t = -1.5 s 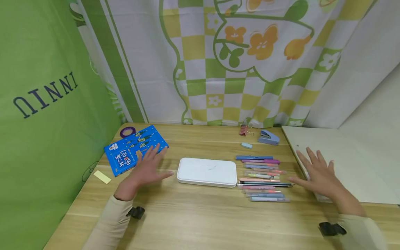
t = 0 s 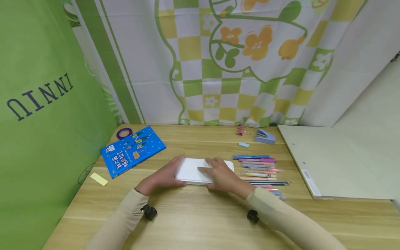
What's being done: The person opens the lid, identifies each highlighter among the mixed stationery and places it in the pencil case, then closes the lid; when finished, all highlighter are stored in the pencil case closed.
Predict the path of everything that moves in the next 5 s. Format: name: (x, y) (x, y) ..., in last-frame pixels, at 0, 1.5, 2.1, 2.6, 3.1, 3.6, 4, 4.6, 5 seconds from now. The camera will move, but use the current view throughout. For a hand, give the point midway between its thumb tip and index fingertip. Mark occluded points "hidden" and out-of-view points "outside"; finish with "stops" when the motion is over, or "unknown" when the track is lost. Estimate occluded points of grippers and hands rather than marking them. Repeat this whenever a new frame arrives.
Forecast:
clear highlighter with orange tip: (259, 163) (259, 163) (259, 163) (259, 163) (259, 163) (259, 163) (258, 163) (257, 162) (241, 159)
right hand: (205, 176) (225, 160) (231, 137) (233, 138) (253, 143) (259, 159) (258, 160) (257, 160) (241, 157)

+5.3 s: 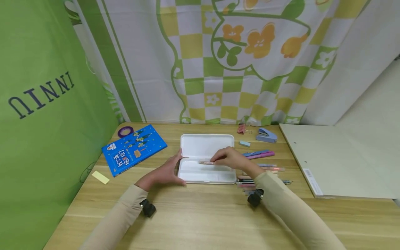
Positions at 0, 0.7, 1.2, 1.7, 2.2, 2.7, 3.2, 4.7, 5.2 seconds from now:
clear highlighter with orange tip: (215, 163) (205, 169) stops
gray-blue highlighter: (259, 165) (259, 165) (259, 165) (259, 165) (259, 164) (250, 158) (212, 164) (206, 162) (206, 162)
right hand: (216, 162) (206, 168) (232, 159) (263, 161) (264, 162) (256, 158) (219, 162) (231, 157) (260, 158)

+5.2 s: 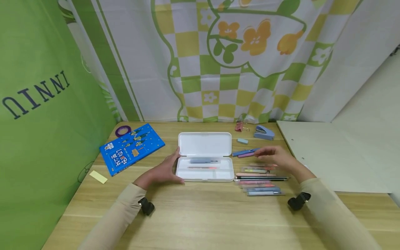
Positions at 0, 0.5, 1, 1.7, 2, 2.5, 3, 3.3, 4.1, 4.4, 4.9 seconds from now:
clear highlighter with coral tip: (264, 165) (265, 165) (257, 159) (207, 163) (204, 164) stops
clear highlighter with pink tip: (256, 168) (256, 168) (256, 168) (256, 168) (256, 168) (256, 168) (256, 168) (256, 168) (257, 168) (256, 168) (229, 163)
right hand: (258, 155) (263, 162) (256, 157) (211, 161) (204, 162) (206, 161) (221, 155) (241, 154) (261, 165) (261, 166) (235, 162)

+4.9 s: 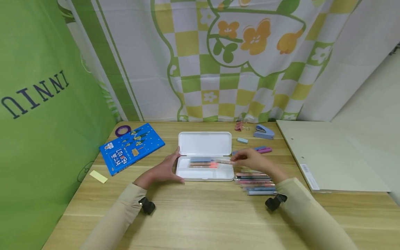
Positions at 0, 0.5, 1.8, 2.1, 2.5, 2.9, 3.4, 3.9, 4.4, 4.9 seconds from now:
clear highlighter with pink tip: (229, 162) (196, 172) (197, 177) stops
yellow highlighter: (258, 171) (258, 171) (258, 171) (258, 171) (258, 171) (238, 165) (198, 172) stops
right hand: (235, 162) (201, 170) (254, 165) (260, 169) (261, 169) (245, 164) (204, 170) (202, 170) (213, 165) (242, 161)

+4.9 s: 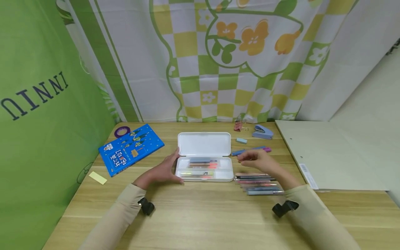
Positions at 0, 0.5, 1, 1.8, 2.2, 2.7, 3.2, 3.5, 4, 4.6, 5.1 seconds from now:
peach highlighter: (255, 174) (255, 174) (255, 174) (253, 173) (253, 174) (241, 163) (209, 161) (207, 164) stops
right hand: (242, 161) (257, 170) (258, 172) (251, 170) (253, 172) (241, 161) (209, 160) (207, 161) (229, 158) (256, 171) (256, 178)

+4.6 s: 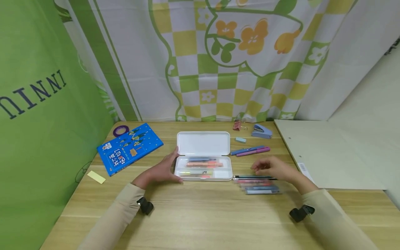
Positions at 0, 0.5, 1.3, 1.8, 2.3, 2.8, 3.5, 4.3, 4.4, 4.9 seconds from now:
pink highlighter: (253, 181) (253, 181) (252, 172) (214, 159) (204, 160) stops
translucent highlighter with red-pink tip: (258, 184) (258, 184) (258, 184) (258, 184) (258, 184) (258, 184) (258, 184) (256, 185) (255, 183) (213, 169)
right hand: (255, 170) (255, 178) (255, 171) (220, 158) (208, 158) (217, 155) (253, 171) (255, 180) (254, 178) (220, 168)

